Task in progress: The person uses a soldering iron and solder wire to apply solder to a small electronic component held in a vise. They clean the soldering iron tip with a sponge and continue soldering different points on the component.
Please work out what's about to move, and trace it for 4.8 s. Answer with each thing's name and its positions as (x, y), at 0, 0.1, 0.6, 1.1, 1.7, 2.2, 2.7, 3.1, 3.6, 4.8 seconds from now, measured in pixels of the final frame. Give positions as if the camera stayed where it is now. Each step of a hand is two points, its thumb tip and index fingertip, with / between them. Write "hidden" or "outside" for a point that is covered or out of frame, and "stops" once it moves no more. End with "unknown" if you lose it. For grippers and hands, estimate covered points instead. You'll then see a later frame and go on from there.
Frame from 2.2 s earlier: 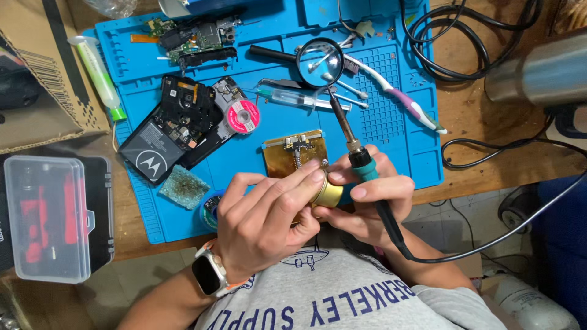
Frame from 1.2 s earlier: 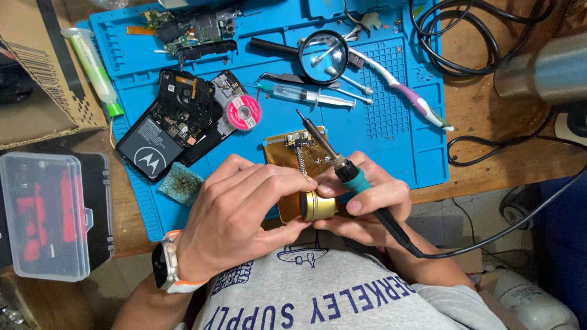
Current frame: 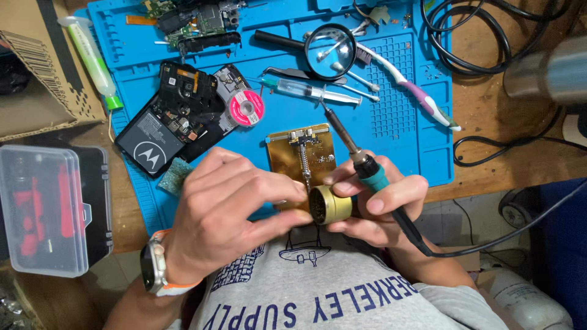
soldering iron with teal grip: (375, 180) (376, 177) (388, 169) (363, 164) (337, 184) (327, 217) (372, 204) (356, 197) (343, 195) (338, 197)
small gold tin of tip cleaner: (331, 204) (331, 203) (337, 202) (306, 200) (231, 186) (189, 215) (267, 181) (267, 185) (279, 189) (271, 186)
gold tin lid with blue label: (294, 187) (292, 184) hidden hidden (287, 167) stops
left hand: (313, 214)/(296, 194) (296, 194)/(281, 187) (324, 203)/(308, 170) (303, 209)/(297, 181) (240, 191)/(225, 168) (198, 221)/(175, 196) (261, 186)/(268, 162) (268, 200)/(271, 161) (281, 204)/(283, 167) (275, 192)/(277, 163)
right hand: (336, 225)/(377, 207) (337, 226)/(378, 203) (345, 223)/(392, 193) (343, 220)/(369, 185) (357, 206)/(336, 189) (328, 231)/(328, 209) (376, 214)/(375, 196) (362, 210)/(358, 193) (343, 207)/(342, 191) (324, 211)/(344, 190)

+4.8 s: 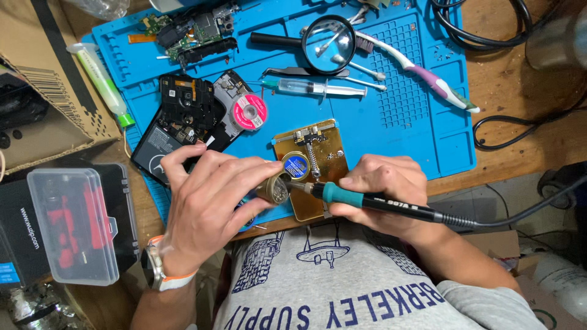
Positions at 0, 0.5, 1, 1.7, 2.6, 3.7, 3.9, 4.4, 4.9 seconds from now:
soldering iron with teal grip: (342, 195) (343, 189) (352, 188) (352, 194) (349, 190) (347, 190) (342, 188) (339, 188) (360, 195)
small gold tin of tip cleaner: (273, 189) (263, 181) (266, 184) (265, 178) (262, 181) (269, 183) (263, 180) stops
left hand: (277, 195)/(277, 166) (259, 185)/(264, 160) (261, 181)/(268, 165) (258, 171)/(262, 159) (254, 172)/(254, 166) (274, 198)/(271, 166) (266, 196)/(263, 164) (263, 194)/(262, 161) (266, 193)/(259, 160)
right hand: (329, 210)/(348, 187) (341, 202)/(346, 183) (351, 202)/(356, 183) (351, 205)/(355, 189) (344, 205)/(355, 185) (335, 210)/(356, 183) (331, 201)/(341, 184) (339, 201)/(340, 193) (355, 215)/(365, 189)

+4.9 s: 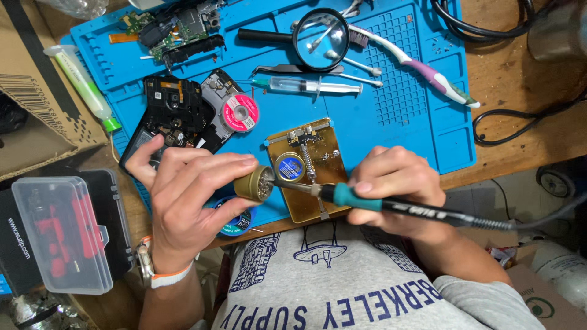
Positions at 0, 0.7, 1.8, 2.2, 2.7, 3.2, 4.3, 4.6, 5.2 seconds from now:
soldering iron with teal grip: (356, 198) (358, 194) (327, 200) (343, 196) (334, 198) (333, 193) (334, 191) (333, 191) (342, 190)
left hand: (259, 198)/(250, 163) (252, 212)/(251, 167) (248, 211)/(255, 162) (254, 204)/(244, 163) (246, 183)/(236, 168) (252, 205)/(244, 163) (256, 196)/(248, 156) (264, 197)/(254, 161) (247, 181)/(239, 162)
right hand: (351, 219)/(362, 192) (359, 209)/(365, 185) (329, 210)/(324, 204) (338, 214)/(345, 192) (325, 212)/(333, 197) (326, 208)/(332, 193) (326, 205)/(333, 193) (324, 206)/(333, 192) (337, 206)/(344, 185)

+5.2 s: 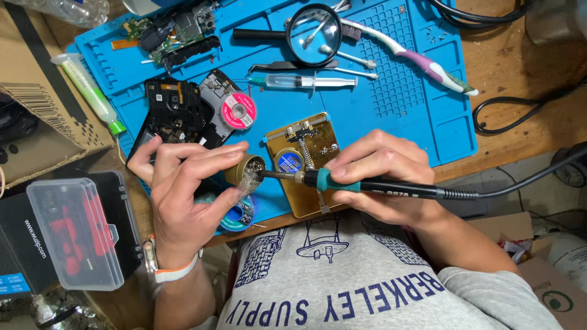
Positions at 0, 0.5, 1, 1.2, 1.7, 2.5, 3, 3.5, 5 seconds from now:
soldering iron with teal grip: (338, 182) (339, 182) (324, 180) (336, 180) (337, 178) (320, 180) (326, 178) (324, 174) (324, 184)
left hand: (246, 176)/(237, 158) (249, 176)/(239, 153) (256, 187)/(247, 156) (255, 181)/(242, 154) (250, 176)/(240, 156) (257, 179)/(244, 153) (249, 185)/(242, 153) (252, 179)/(241, 151) (234, 195)/(242, 150)
right hand: (332, 197)/(339, 176) (332, 194)/(337, 180) (321, 193)/(321, 185) (329, 193)/(336, 177) (331, 193)/(335, 176) (320, 194)/(316, 183) (320, 194)/(325, 177) (322, 186)/(318, 174) (334, 201)/(326, 205)

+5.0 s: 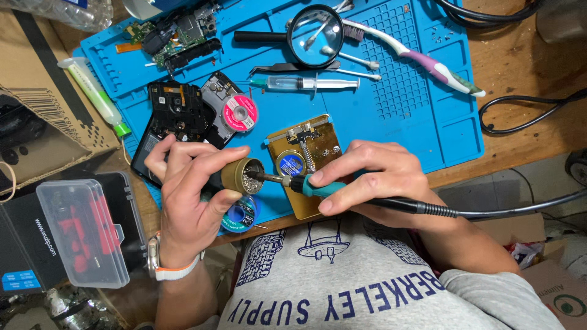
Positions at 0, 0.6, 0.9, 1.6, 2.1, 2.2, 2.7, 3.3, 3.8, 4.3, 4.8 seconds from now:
soldering iron with teal grip: (323, 188) (330, 183) (328, 183) (331, 183) (339, 182) (347, 180) (336, 187) (341, 190) (344, 191) (333, 188) (342, 179)
small gold tin of tip cleaner: (243, 176) (244, 177) (251, 179) (250, 179) (256, 181) (246, 176) (244, 174) (238, 171) (236, 170) (238, 170) (242, 174)
left hand: (233, 197)/(243, 152) (234, 198)/(243, 153) (244, 201)/(250, 157) (236, 197)/(250, 157) (256, 194)/(247, 164) (250, 187)/(233, 166) (241, 179)/(239, 160) (246, 181)/(230, 155) (245, 188)/(226, 154) (245, 187)/(230, 157) (242, 193)/(236, 157)
right hand: (333, 205)/(325, 209) (340, 197)/(341, 191) (324, 203)/(336, 186) (328, 203)/(340, 186) (337, 204)/(348, 179) (346, 199)/(357, 177) (336, 209)/(344, 185) (342, 209)/(351, 188) (345, 210)/(354, 189) (329, 206)/(339, 192) (342, 191)/(350, 177)

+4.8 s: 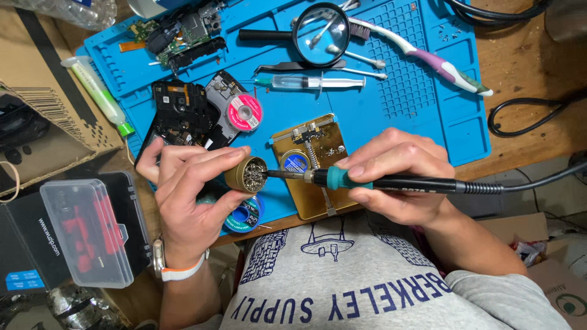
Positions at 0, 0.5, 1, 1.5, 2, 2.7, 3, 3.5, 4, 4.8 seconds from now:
soldering iron with teal grip: (349, 180) (351, 182) (347, 185) (340, 184) (340, 183) (348, 191) (353, 190) (346, 193) (353, 190) (355, 190)
small gold tin of tip cleaner: (247, 174) (244, 178) (239, 174) (237, 172) (239, 174) (242, 181) (244, 181) (233, 185) (238, 187) (239, 188)
left hand: (247, 193)/(240, 157) (241, 198)/(238, 160) (240, 196)/(231, 155) (242, 193)/(229, 154) (244, 194)/(233, 157) (247, 203)/(236, 164) (249, 201)/(236, 166) (237, 207)/(225, 166) (239, 209)/(231, 171) (242, 208)/(233, 171)
right hand: (349, 191)/(357, 177) (352, 195)/(361, 180) (348, 201)/(357, 185) (340, 200)/(346, 190) (336, 202)/(350, 182) (339, 213)/(358, 188) (347, 214)/(366, 182) (355, 210)/(353, 209) (348, 212)/(362, 183) (351, 214)/(364, 182)

